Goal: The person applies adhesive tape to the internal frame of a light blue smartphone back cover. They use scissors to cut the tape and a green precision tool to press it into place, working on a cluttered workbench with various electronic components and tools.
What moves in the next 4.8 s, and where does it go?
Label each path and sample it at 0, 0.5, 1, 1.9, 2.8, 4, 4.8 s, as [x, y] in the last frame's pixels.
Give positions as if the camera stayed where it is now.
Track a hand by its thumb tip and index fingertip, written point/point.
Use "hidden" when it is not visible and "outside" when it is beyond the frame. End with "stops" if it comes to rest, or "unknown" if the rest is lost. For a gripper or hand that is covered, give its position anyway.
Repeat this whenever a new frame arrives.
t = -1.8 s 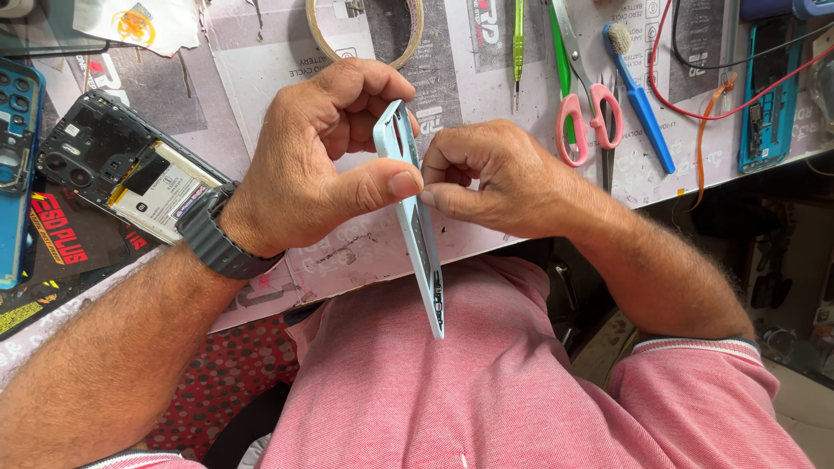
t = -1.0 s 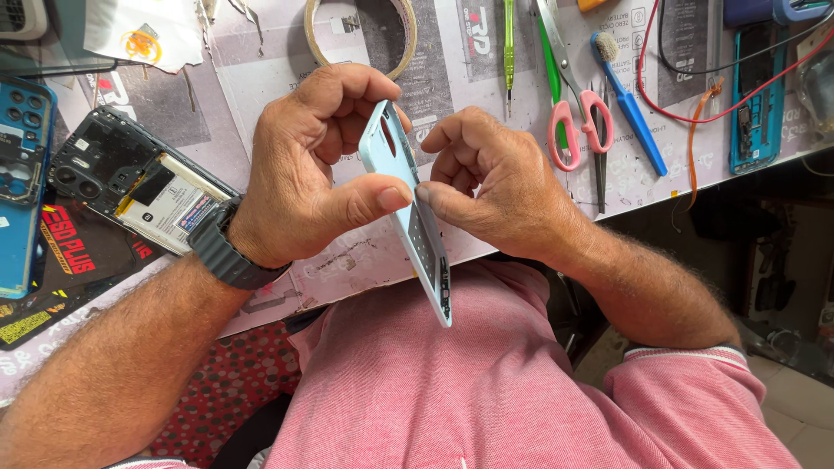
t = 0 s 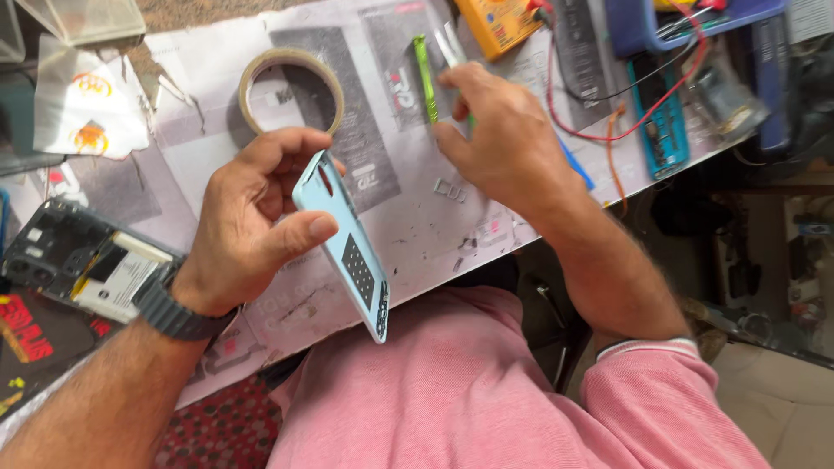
lime green precision screwdriver: [426, 86] [460, 183] [415, 256] [404, 264] [407, 265] [411, 264] [415, 264]
left hand: [330, 223]/[329, 136] [325, 222]/[327, 155] [327, 214]/[327, 159] [323, 214]/[324, 157] [326, 213]/[325, 158] stops
right hand: [448, 117]/[455, 75] [427, 201]/[430, 173] [402, 261]/[405, 244] [393, 266]/[395, 250] [396, 268]/[398, 251] [397, 266]/[403, 251] [401, 263]/[407, 250]

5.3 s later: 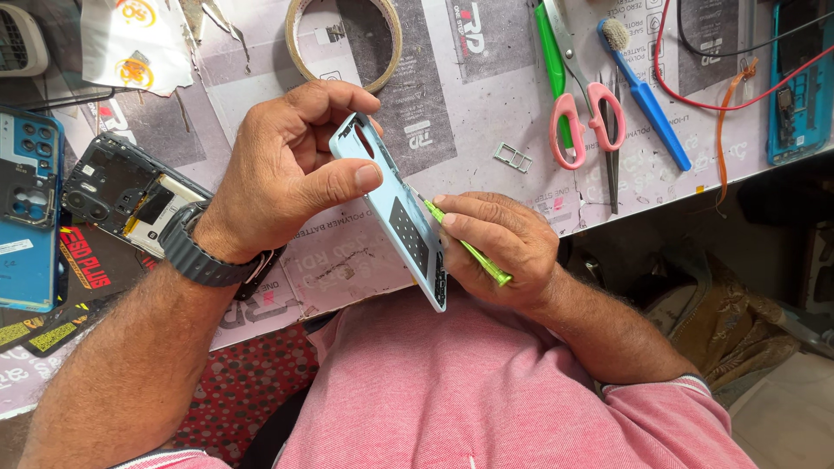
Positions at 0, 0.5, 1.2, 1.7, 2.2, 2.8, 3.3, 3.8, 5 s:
lime green precision screwdriver: [461, 238] [459, 242] [459, 244] [460, 242] [463, 242] [461, 241] [460, 241] [461, 243] [478, 248]

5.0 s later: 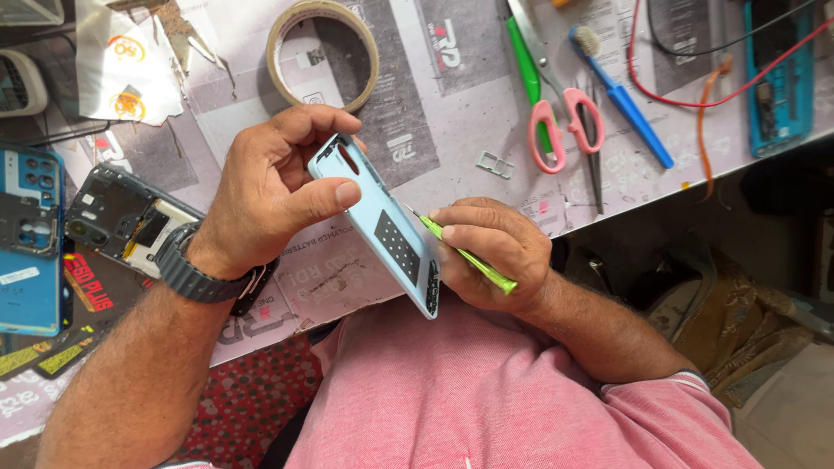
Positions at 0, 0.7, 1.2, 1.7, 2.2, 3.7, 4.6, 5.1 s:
light blue phone back cover: [379, 227] [371, 251] [376, 254] [378, 259] stops
lime green precision screwdriver: [463, 251] [424, 195] hidden hidden hidden hidden hidden hidden
left hand: [354, 193]/[357, 129] [331, 222]/[360, 138] [337, 244]/[361, 143] [336, 235]/[356, 150] [340, 233]/[357, 148] [337, 235]/[355, 150] [354, 259]/[357, 159] [353, 255]/[356, 159]
right hand: [442, 242]/[452, 229] [467, 201]/[441, 183] [410, 223]/[401, 188] [400, 226]/[386, 190] [403, 217]/[384, 191] [400, 216]/[387, 186] [405, 217]/[385, 189] [398, 226]/[391, 190]

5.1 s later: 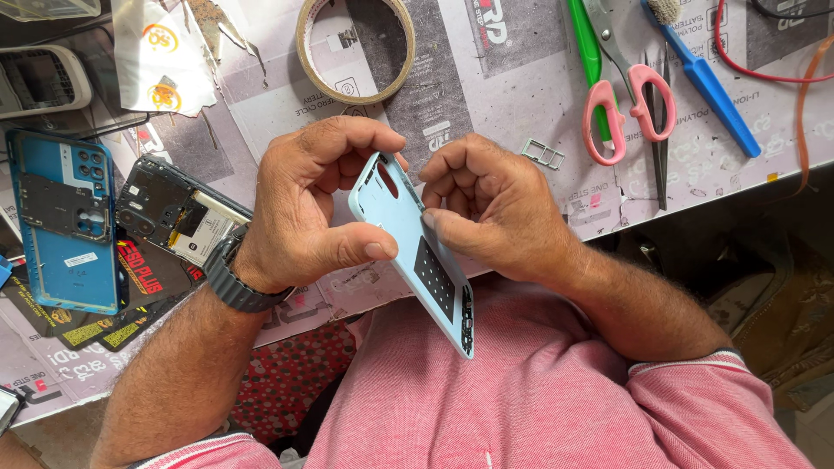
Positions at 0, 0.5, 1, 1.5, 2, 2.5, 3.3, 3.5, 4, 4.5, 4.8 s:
light blue phone back cover: [417, 254] [417, 250] [418, 252] [411, 253] [398, 260] [397, 256] [406, 256] [407, 259] [413, 261] [417, 253] [424, 252]
left hand: [385, 259]/[389, 150] [388, 258]/[388, 144] [388, 259]/[392, 145] [380, 259]/[385, 147] [353, 255]/[378, 138] [351, 250]/[374, 137] [351, 261]/[376, 127] [353, 266]/[379, 131] [364, 267]/[385, 134] [383, 267]/[393, 142] [395, 277]/[399, 147]
right hand: [434, 218]/[427, 179] [429, 217]/[428, 177] [431, 216]/[427, 177] [433, 222]/[434, 178] [437, 227]/[443, 199] [442, 223]/[447, 194] [464, 216]/[467, 192] [458, 215]/[462, 188] [451, 219]/[454, 188] [436, 205]/[440, 178] [439, 199]/[438, 173]

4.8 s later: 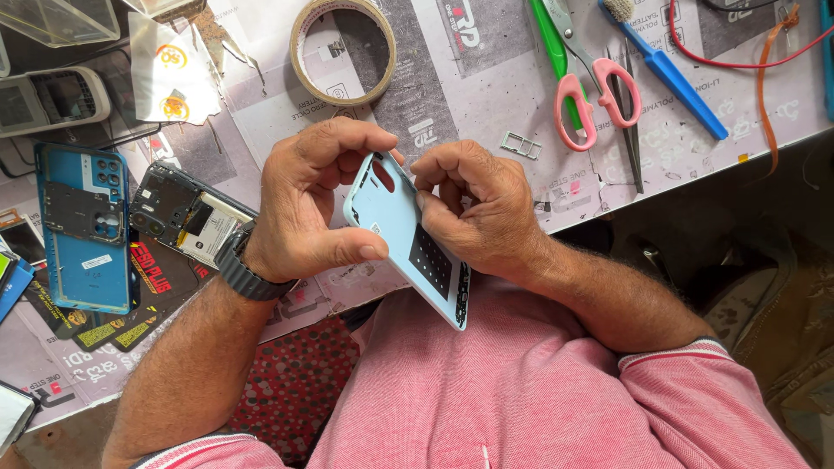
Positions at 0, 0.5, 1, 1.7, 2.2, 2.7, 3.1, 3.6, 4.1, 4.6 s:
light blue phone back cover: [410, 241] [406, 240] [389, 244] [414, 229] [418, 230] [413, 224] [415, 228] [408, 228] [386, 231] [397, 232]
pink-handled scissors: [580, 50] [580, 50] [580, 50] [580, 50] [580, 50] [580, 50] [567, 65] [569, 80] [487, 237] [488, 241]
bright green utility knife: [555, 50] [555, 50] [555, 50] [555, 50] [555, 50] [555, 50] [555, 50] [510, 72] [536, 77] [536, 77]
left hand: [379, 257]/[383, 145] [376, 256]/[381, 145] [348, 230]/[366, 134] [391, 232]/[395, 127] [392, 219]/[392, 119] [388, 204]/[390, 116] [386, 213]/[389, 127] [379, 209]/[383, 121] [300, 203]/[343, 98] [319, 223]/[354, 96]
right hand: [426, 196]/[422, 171] [432, 197]/[429, 163] [495, 171]/[498, 154] [438, 199]/[424, 160] [528, 152]/[541, 118] [583, 109]/[597, 88] [551, 97]/[581, 94] [564, 107]/[584, 91] [508, 301]/[513, 227] [500, 273]/[512, 232]

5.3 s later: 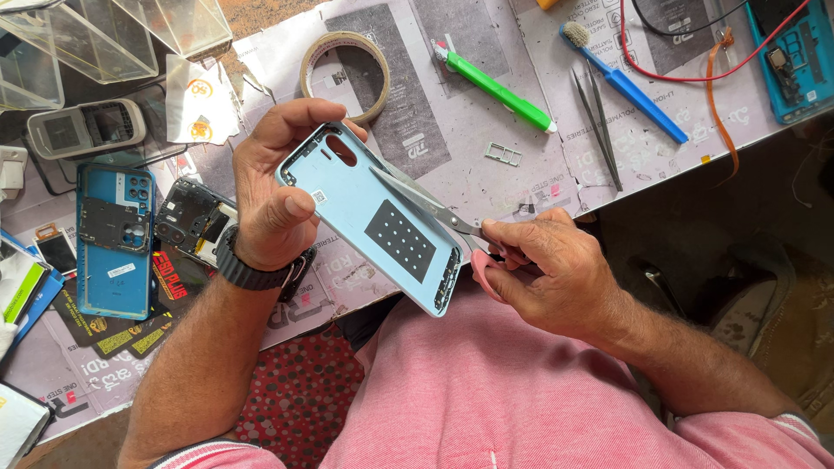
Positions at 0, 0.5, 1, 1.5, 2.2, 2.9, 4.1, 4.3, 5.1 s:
light blue phone back cover: [373, 218] [371, 223] [383, 224] [391, 230] [400, 234] [389, 228] [396, 275] stops
pink-handled scissors: [456, 223] [488, 201] [487, 151] [486, 186] stops
roll of adhesive tape: [344, 78] [344, 78] [344, 78] [344, 78] [344, 78] [378, 29] [422, 197] [421, 204] [425, 212]
left hand: [301, 204]/[333, 107] [299, 207]/[335, 113] [326, 209]/[350, 123] [341, 217]/[360, 127] [371, 201]/[373, 141] [346, 165]/[352, 128] [405, 236]/[394, 236] [389, 229]/[386, 232] [394, 248]/[389, 241]
right hand: [477, 266]/[486, 229] [508, 247]/[523, 201] [513, 191]/[520, 171] [406, 205]/[397, 167] [404, 92]/[409, 66] outside/[440, 13] [438, 180]/[455, 199] [436, 189]/[453, 205] [444, 200]/[451, 211]

